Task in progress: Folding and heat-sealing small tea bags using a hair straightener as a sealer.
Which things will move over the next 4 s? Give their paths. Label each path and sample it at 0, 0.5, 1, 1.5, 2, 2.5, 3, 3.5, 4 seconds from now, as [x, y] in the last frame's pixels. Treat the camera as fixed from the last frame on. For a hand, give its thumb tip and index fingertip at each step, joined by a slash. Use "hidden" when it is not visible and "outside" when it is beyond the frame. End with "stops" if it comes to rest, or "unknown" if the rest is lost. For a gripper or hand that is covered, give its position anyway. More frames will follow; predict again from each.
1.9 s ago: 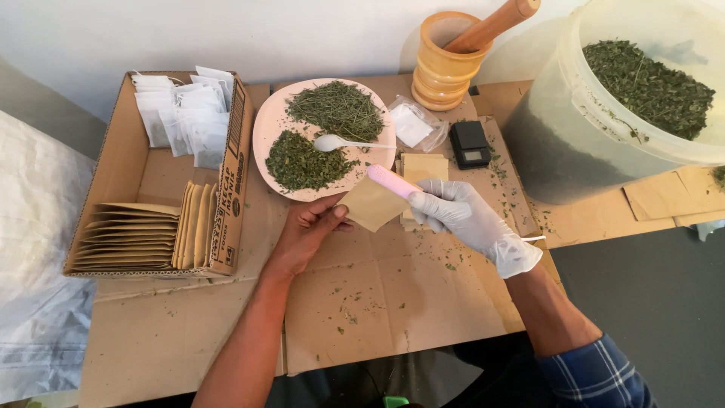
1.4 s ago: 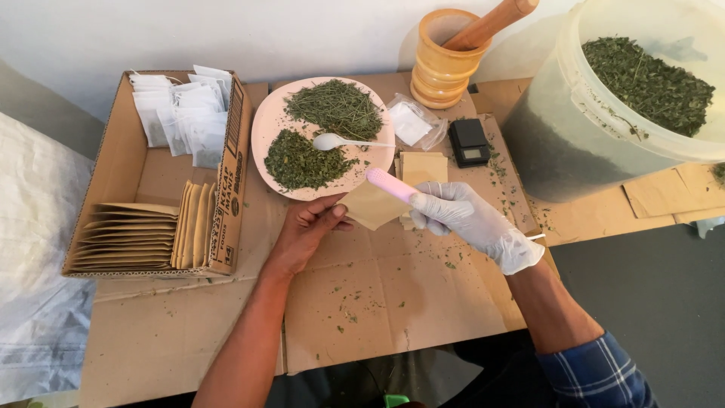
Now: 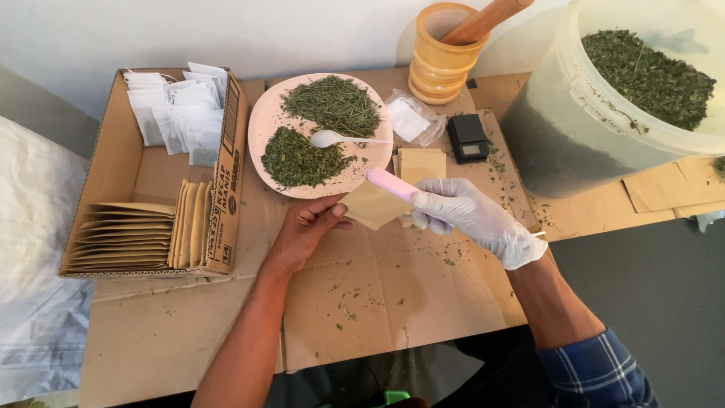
pink hair straightener: [409, 192] [409, 196] [410, 194] [412, 183] [419, 181] [417, 181] [416, 179] [399, 202] [389, 212]
brown paper packet: [374, 205] [374, 207] [376, 206] [377, 202] [375, 203] [374, 205] [376, 206] [364, 226] [358, 241]
left hand: [341, 208]/[348, 192] [343, 209]/[350, 192] [343, 209]/[349, 192] [345, 210]/[351, 194] [345, 210]/[353, 194] [344, 209]/[353, 195] [346, 208]/[358, 196] [342, 213]/[329, 159] [357, 228]/[354, 193]
right hand: [408, 197]/[410, 213] [411, 198]/[411, 214] [414, 197]/[410, 211] [413, 191]/[413, 193] [409, 196]/[415, 175] [407, 194]/[417, 172] [407, 191]/[418, 167] [393, 213]/[393, 191] [384, 222]/[385, 201]

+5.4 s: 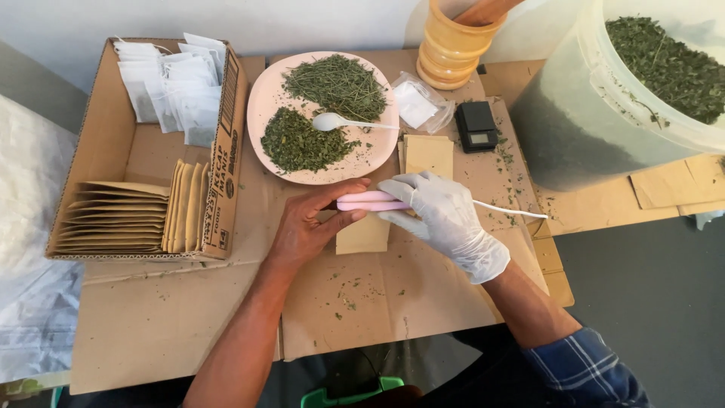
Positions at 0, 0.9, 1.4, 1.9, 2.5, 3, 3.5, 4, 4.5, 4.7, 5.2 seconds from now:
pink hair straightener: [392, 201] [392, 200] [392, 200] [409, 196] [424, 198] [505, 182] [493, 194] [489, 192] [500, 212] stops
brown paper packet: [362, 231] [365, 224] [365, 224] [376, 214] [369, 204] [367, 190] [361, 187] [363, 186] [360, 174] stops
left hand: [365, 213]/[364, 186] [365, 212]/[364, 183] [367, 212]/[365, 182] [353, 204]/[363, 188] [345, 197]/[358, 187] [338, 190]/[347, 179] [334, 184]/[341, 168] [332, 184]/[339, 170] [327, 178]/[333, 165] [334, 181]/[338, 168] [331, 179]/[332, 159]
right hand: [384, 212]/[384, 187] [386, 210]/[385, 187] [387, 209]/[387, 186] [400, 205]/[403, 179] [409, 211]/[417, 171] [491, 194]/[513, 166] [480, 209]/[504, 183] [473, 205]/[504, 171] [403, 189]/[402, 177] [399, 182]/[397, 174] [397, 180]/[400, 174]

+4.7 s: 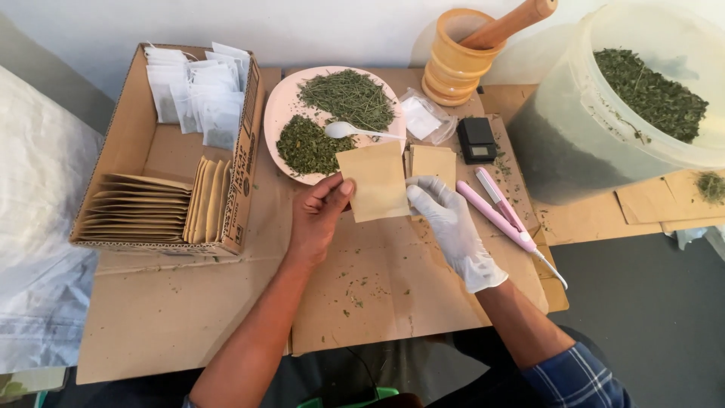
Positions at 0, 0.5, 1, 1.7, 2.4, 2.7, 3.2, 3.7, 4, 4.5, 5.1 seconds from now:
brown paper packet: [375, 181] [374, 178] [329, 163] [241, 135] [159, 159] [163, 168] [164, 174] hidden hidden hidden hidden
left hand: [343, 187]/[347, 175] [341, 184]/[343, 166] [381, 190]/[391, 170] [162, 120]/[211, 121] [125, 131]/[131, 132] [115, 150]/[126, 160] [118, 168]/[124, 177] [167, 148]/[192, 142] [195, 155]/[186, 180] [189, 162]/[164, 194] [190, 160]/[165, 192]
right hand: [407, 189]/[404, 181] [405, 187]/[407, 181] [405, 185]/[404, 174] [370, 164]/[360, 149] [414, 188]/[410, 182] [414, 192]/[412, 187] [419, 198]/[419, 197] [417, 217]/[413, 210] [391, 257]/[383, 249] [376, 269]/[366, 265] [375, 267]/[366, 264]

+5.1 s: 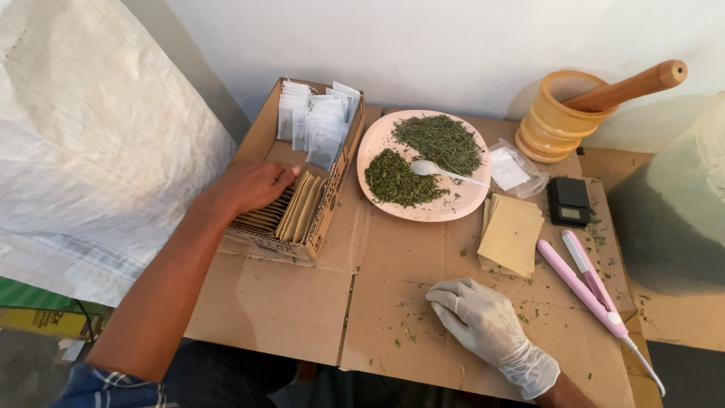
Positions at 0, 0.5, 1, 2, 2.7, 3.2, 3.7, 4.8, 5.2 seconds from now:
white filled tea bag: [323, 148] [323, 148] [323, 148] [323, 148] hidden hidden [300, 110] [477, 240] [479, 256]
left hand: [298, 170]/[272, 192] [364, 205]/[375, 195] [427, 248]/[421, 245] [317, 111]/[319, 114] [341, 158]/[321, 144] [323, 144]/[313, 148] [288, 110]/[284, 118] [467, 248]/[441, 246] [468, 249]/[476, 224]
right hand: [438, 302]/[430, 296] [443, 276]/[436, 263] [430, 249]/[429, 244] [424, 251]/[423, 248] [424, 252]/[424, 248] [424, 251]/[424, 248] [423, 252]/[422, 248] [494, 227]/[486, 220] [484, 238]/[476, 228]

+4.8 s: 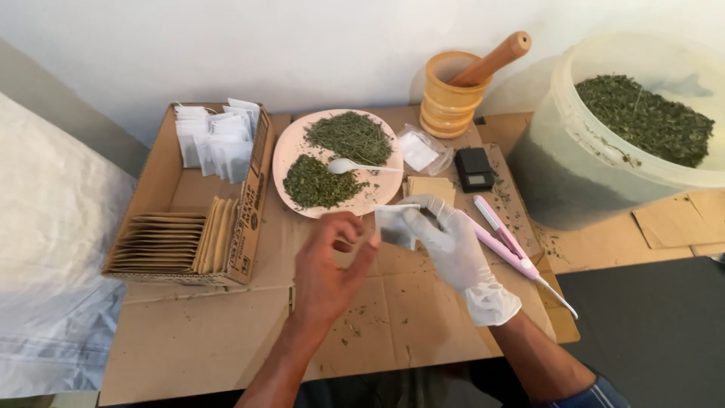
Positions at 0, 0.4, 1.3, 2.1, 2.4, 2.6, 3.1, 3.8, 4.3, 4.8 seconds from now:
white filled tea bag: [395, 226] [397, 240] [380, 242] [368, 241] [365, 249] [367, 250] [371, 239] [359, 243] [355, 249] [360, 250]
left hand: [378, 237]/[356, 241] [380, 238]/[385, 212] [365, 233]/[366, 232] [365, 244]/[357, 239] [363, 248]/[356, 242] [365, 251]/[357, 244] [363, 243]/[359, 228] [365, 244]/[376, 227] [376, 260]/[385, 261] [379, 271]/[380, 288]
right hand: [405, 211]/[397, 206] [397, 223]/[389, 215] [375, 234]/[379, 231] [367, 241]/[365, 209] [373, 239]/[358, 230] [377, 240]/[364, 234] [391, 240]/[375, 239] [373, 242]/[361, 238] [368, 247]/[358, 243] [371, 239]/[366, 236]

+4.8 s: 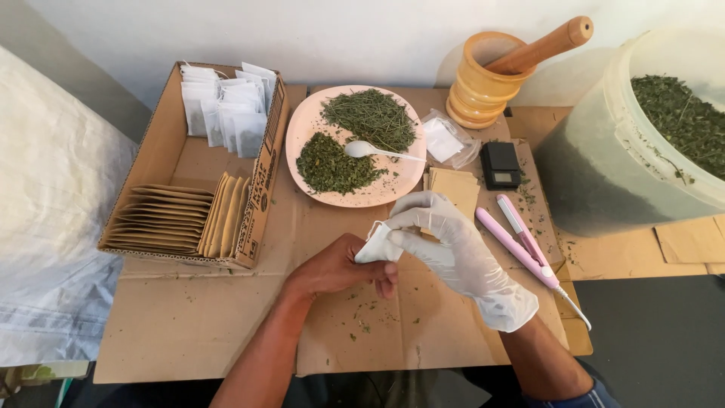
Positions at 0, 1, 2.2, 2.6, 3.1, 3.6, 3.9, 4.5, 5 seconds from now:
white filled tea bag: [378, 245] [377, 241] [379, 227] [378, 229] [375, 235] [381, 234] [374, 229] [382, 238] [384, 236]
left hand: [397, 270]/[397, 287] [403, 261]/[392, 267] [392, 237]/[389, 221] [400, 245]/[392, 233] [395, 244]/[386, 238] [393, 242]/[395, 234] [394, 244]/[388, 228] [390, 254]/[395, 239] [398, 257]/[402, 244]
right hand: [392, 235]/[387, 231] [389, 245]/[385, 231] [393, 231]/[390, 213] [391, 233]/[389, 214] [391, 230]/[385, 219] [404, 222]/[396, 215] [393, 228]/[384, 223] [396, 239]/[397, 233] [398, 238]/[392, 227]

